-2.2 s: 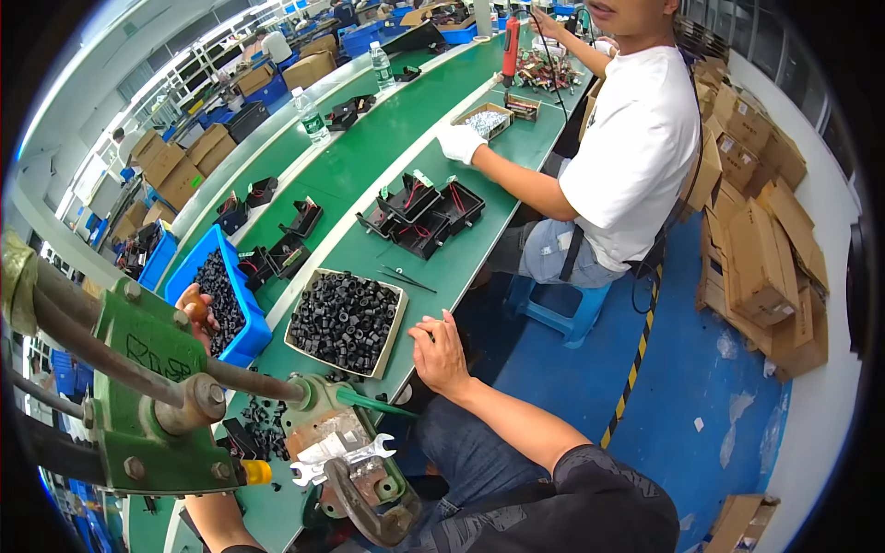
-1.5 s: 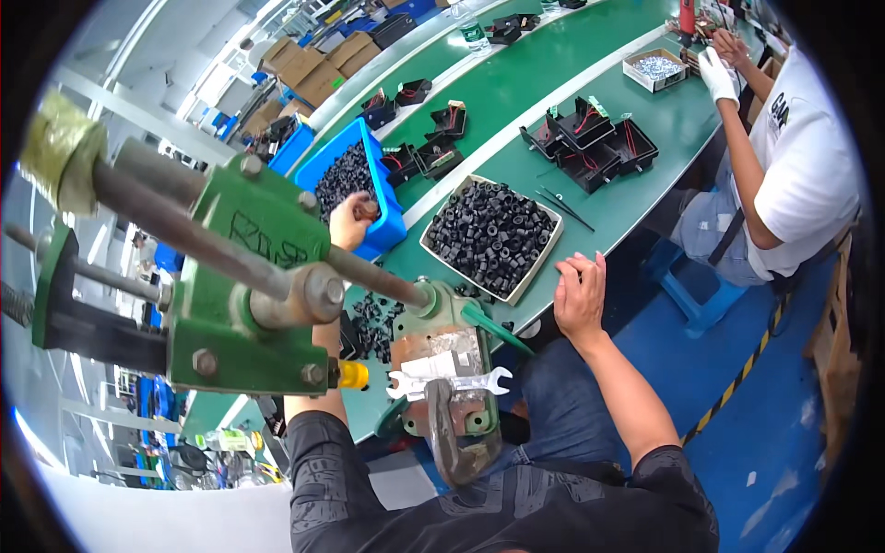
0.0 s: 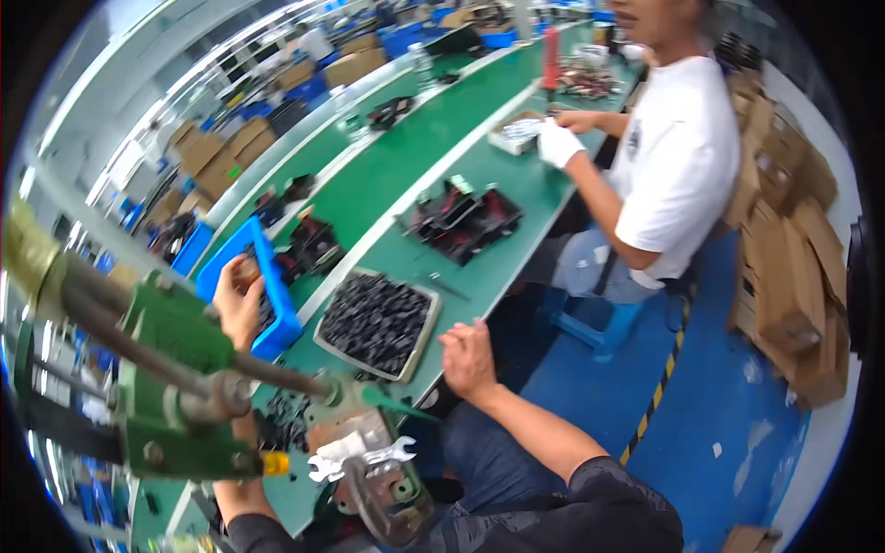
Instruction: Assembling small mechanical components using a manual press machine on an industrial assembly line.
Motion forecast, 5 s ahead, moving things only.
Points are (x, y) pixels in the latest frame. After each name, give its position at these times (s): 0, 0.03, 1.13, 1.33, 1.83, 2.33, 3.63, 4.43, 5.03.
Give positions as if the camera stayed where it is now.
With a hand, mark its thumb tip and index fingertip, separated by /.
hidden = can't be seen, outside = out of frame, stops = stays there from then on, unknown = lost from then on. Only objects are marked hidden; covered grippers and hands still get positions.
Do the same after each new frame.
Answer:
small brown rounded object: (245, 271) (251, 267) (255, 317) stops
pair of black wired housings: (304, 257) (304, 257) (304, 257) (304, 257) (304, 257) (289, 254) (370, 235) (389, 247) (389, 247)
black housing with circuit board: (310, 229) (310, 229) (310, 229) (310, 229) (310, 229) (310, 229) (310, 229) (275, 248) (274, 247)
left hand: (260, 277)/(244, 257) (255, 279)/(238, 257) (225, 345)/(224, 350) (253, 395)/(255, 401) (268, 525)/(282, 533) outside outside outside outside
right hand: (448, 349)/(445, 337) (448, 347)/(445, 335) (438, 345)/(433, 331) (453, 345)/(449, 332) (434, 303)/(434, 297) (309, 263)/(308, 254) (361, 254)/(361, 244) (299, 259)/(299, 253) (298, 248)/(298, 246)

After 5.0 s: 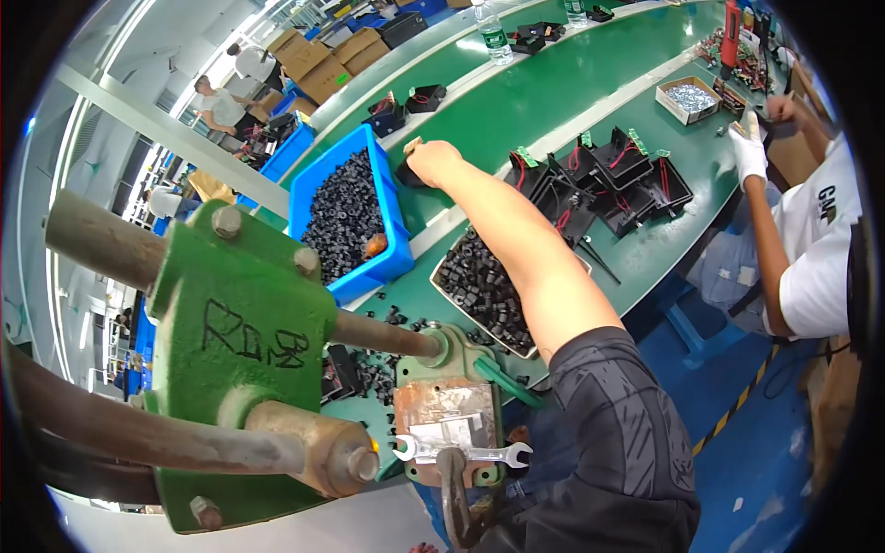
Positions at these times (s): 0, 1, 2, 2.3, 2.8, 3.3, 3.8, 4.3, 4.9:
black housing with circuit board: (412, 169) (621, 372) outside outside outside outside (382, 538) (374, 543) outside
left hand: (423, 528)/(427, 529) (444, 472)/(447, 474) (360, 548)/(387, 512) (381, 522)/(395, 505) (388, 523)/(402, 506) (377, 540)/(387, 505) (354, 512)/(359, 492) (355, 509)/(361, 491) (401, 532)/(400, 506)
right hand: (425, 166)/(424, 163) (660, 351)/(666, 330) outside outside (439, 550)/outside outside (526, 288)/(518, 275) (527, 288)/(523, 274) (487, 539)/(475, 528)

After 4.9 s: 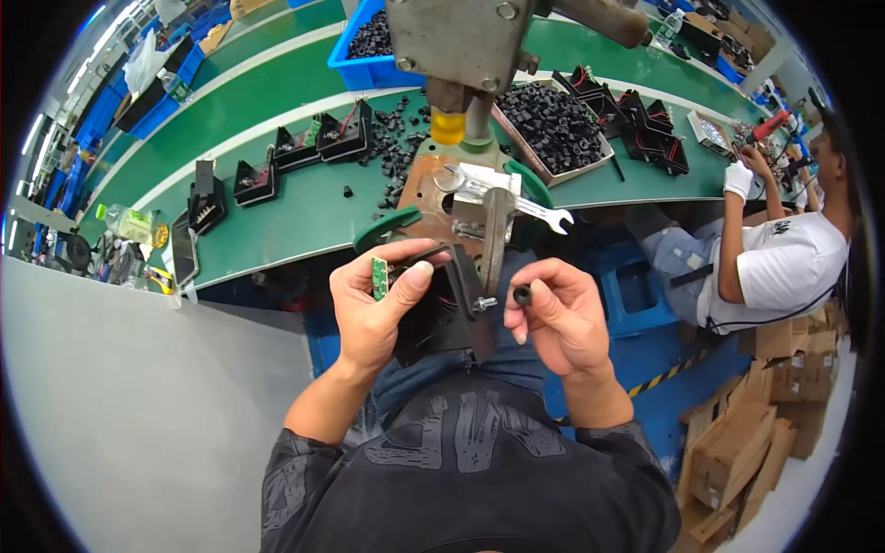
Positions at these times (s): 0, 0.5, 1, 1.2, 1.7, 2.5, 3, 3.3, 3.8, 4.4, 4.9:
black housing with circuit board: (442, 307) (453, 304) (477, 288) (489, 294) (403, 300) (443, 187) (428, 196) (416, 205) (416, 198) (392, 185) (248, 77)
small black knob: (523, 294) (528, 301) (514, 309) (499, 303) (427, 246) (449, 170) (455, 165) (459, 163) hidden hidden hidden
press lever with taped handle: outside outside outside outside outside outside outside outside (560, 137) outside outside
left hand: (427, 266)/(427, 240) (459, 271)/(454, 243) (465, 301)/(453, 263) (451, 304)/(437, 270) (395, 310)/(391, 253) (456, 219)/(431, 172) (463, 220)/(435, 171) (470, 220)/(439, 169) (476, 226)/(444, 173) (414, 193)/(377, 150) (299, 117)/(296, 113)
right hand: (540, 287)/(517, 280) (545, 288)/(525, 289) (520, 301)/(519, 294) (502, 303)/(507, 290) (456, 290)/(466, 252) (607, 247)/(616, 232) unknown

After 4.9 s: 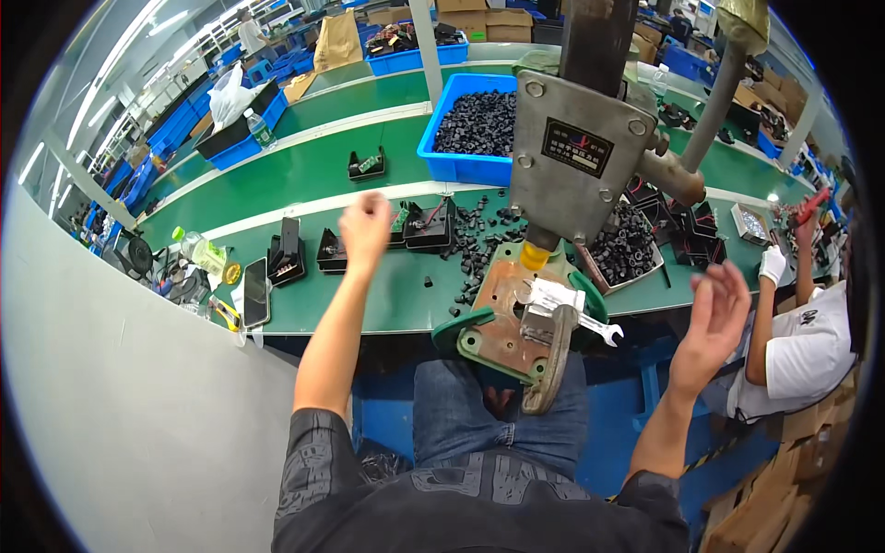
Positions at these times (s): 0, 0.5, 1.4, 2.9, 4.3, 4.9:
black housing with circuit board: (429, 225) (437, 234) (458, 376) (450, 347) (547, 379) (521, 386)
small black knob: hidden hidden hidden hidden (589, 372) (537, 342)
left hand: (385, 201)/(382, 195) (422, 263)/(430, 255) (458, 352)/(462, 329) (428, 315)/(451, 302) (535, 345)/(535, 323) (504, 339)/(504, 325)
right hand: (707, 286)/(727, 261) (576, 362)/(589, 327) (518, 395)/(514, 375) (614, 234)/(613, 222) (593, 374)/(588, 359) (553, 382)/(554, 377)

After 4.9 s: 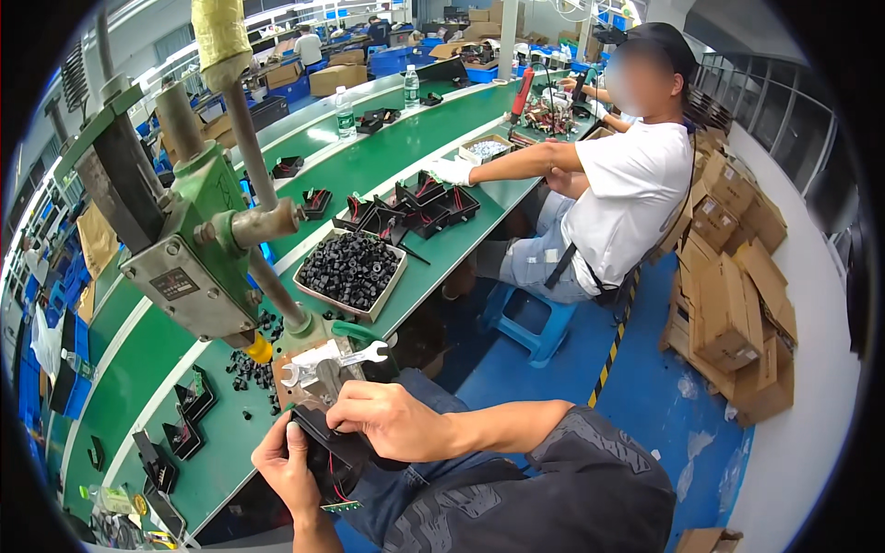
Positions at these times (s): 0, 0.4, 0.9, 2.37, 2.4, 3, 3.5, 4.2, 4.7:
black housing with circuit board: (332, 445) (305, 440) (266, 439) (253, 392) (254, 392) (265, 461) (243, 432) (299, 377) (306, 365)
small black knob: (318, 407) (298, 410) (244, 420) (222, 382) (223, 383) (233, 448) (210, 432) (289, 366) (297, 358)
press lever with taped handle: (245, 131) (245, 131) (245, 131) (245, 131) (245, 131) (245, 131) (245, 131) (245, 131) (288, 100)
left hand: (296, 422)/(295, 411) (268, 431)/(262, 414) (274, 450)/(240, 435) (260, 399)/(234, 389) (260, 402)/(234, 392) (267, 479)/(235, 457) (249, 441)/(228, 432) (317, 390)/(280, 369) (329, 387)/(285, 363)
right hand: (346, 426)/(336, 423) (345, 417)/(326, 389) (291, 310)/(306, 310) (374, 321)/(365, 308) (368, 330)/(358, 317) (281, 407)/(285, 402) (297, 380)/(289, 371) (360, 368)/(353, 349) outside

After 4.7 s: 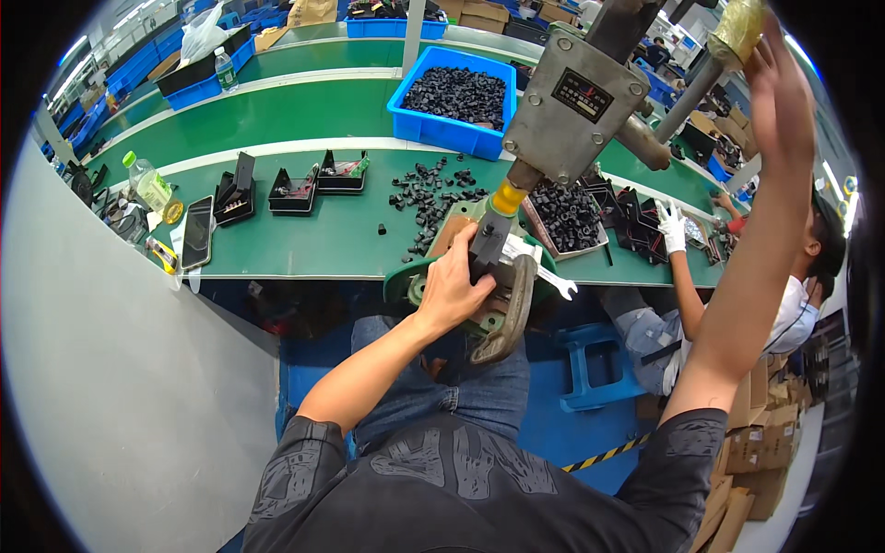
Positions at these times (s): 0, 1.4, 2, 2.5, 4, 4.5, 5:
black housing with circuit board: (489, 242) (475, 242) (410, 190) (337, 116) (267, 105) stops
black housing with circuit board: (342, 173) (342, 173) (342, 173) (342, 173) (428, 298) (397, 303) (394, 326)
press lever with taped handle: (696, 90) (689, 20) (686, 91) (692, 96) (683, 95) stops
left hand: (490, 275)/(473, 224) (451, 253)/(442, 209) (376, 193)/(394, 152) (320, 120)/(324, 120) (411, 342)/(385, 310) (362, 277)/(382, 258) (379, 262)/(407, 246)

